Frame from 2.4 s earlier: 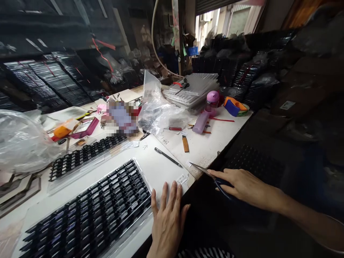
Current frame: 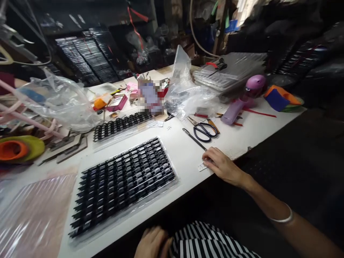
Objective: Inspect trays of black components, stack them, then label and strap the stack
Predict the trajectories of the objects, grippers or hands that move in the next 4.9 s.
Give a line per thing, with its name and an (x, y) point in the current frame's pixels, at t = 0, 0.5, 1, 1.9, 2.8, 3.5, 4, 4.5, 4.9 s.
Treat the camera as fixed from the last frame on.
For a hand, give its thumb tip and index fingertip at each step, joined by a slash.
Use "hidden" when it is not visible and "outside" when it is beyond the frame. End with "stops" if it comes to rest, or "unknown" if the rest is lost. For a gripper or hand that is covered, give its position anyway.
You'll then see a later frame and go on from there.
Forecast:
small white paper label: (203, 167) (204, 158) (181, 160) (173, 151) (159, 168) (159, 164) (156, 167) (156, 167) (154, 170)
right hand: (206, 162)/(204, 163) (206, 158)/(207, 156) (181, 162)/(180, 155) (173, 153)/(177, 152) (158, 163)/(155, 163) (158, 163)/(157, 162) (162, 181)/(155, 170) (161, 185)/(152, 171) (164, 187)/(150, 176)

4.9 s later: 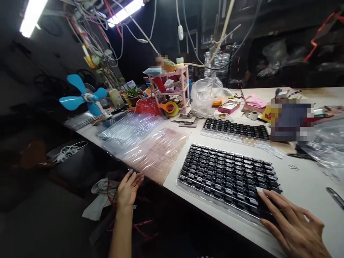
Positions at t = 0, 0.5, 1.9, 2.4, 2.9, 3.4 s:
small white paper label: (260, 191) hidden (266, 198) (269, 194) (271, 190) hidden
clear plastic tray lid: (155, 152) (152, 155) (229, 175) (225, 175) (216, 173) (221, 176)
left hand: (138, 174)/(135, 171) (138, 174)/(135, 173) (185, 162)/(183, 156) (188, 162)/(187, 156) (191, 154)/(188, 149) (201, 156)/(196, 148)

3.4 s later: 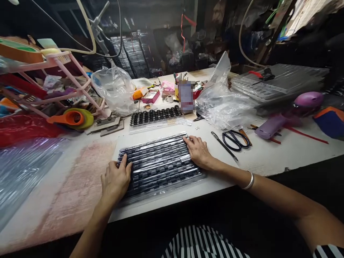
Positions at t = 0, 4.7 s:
clear plastic tray lid: (160, 166) (152, 171)
left hand: (131, 163)/(125, 156) (180, 146)/(180, 136)
right hand: (189, 146)/(183, 138) (168, 154)/(167, 152)

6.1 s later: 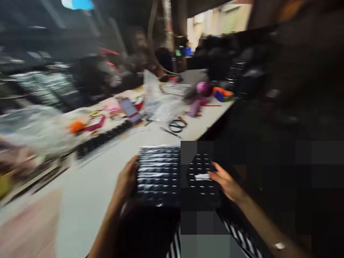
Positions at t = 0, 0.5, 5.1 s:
small white paper label: (202, 177) (255, 136) (255, 131)
tray of black components: (177, 176) (235, 151) (240, 145)
clear plastic tray lid: (177, 175) (235, 150) (241, 144)
right hand: (208, 172)/(205, 163) (240, 128)/(241, 133) (261, 144)/(265, 144)

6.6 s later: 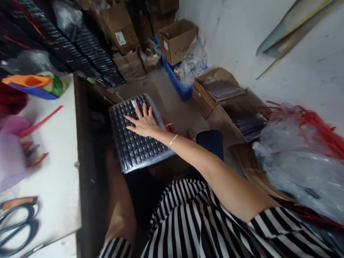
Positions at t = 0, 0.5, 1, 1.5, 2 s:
yellow plastic strap: (169, 125) (102, 130) (105, 91) (135, 125) (138, 126)

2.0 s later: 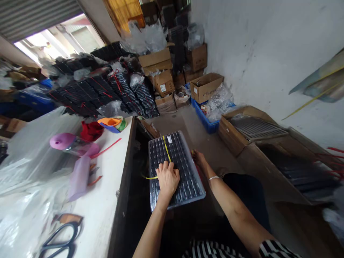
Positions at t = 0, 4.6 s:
left hand: (172, 170)/(174, 170) (179, 178)/(179, 189)
right hand: (192, 147)/(192, 147) (184, 203)/(184, 201)

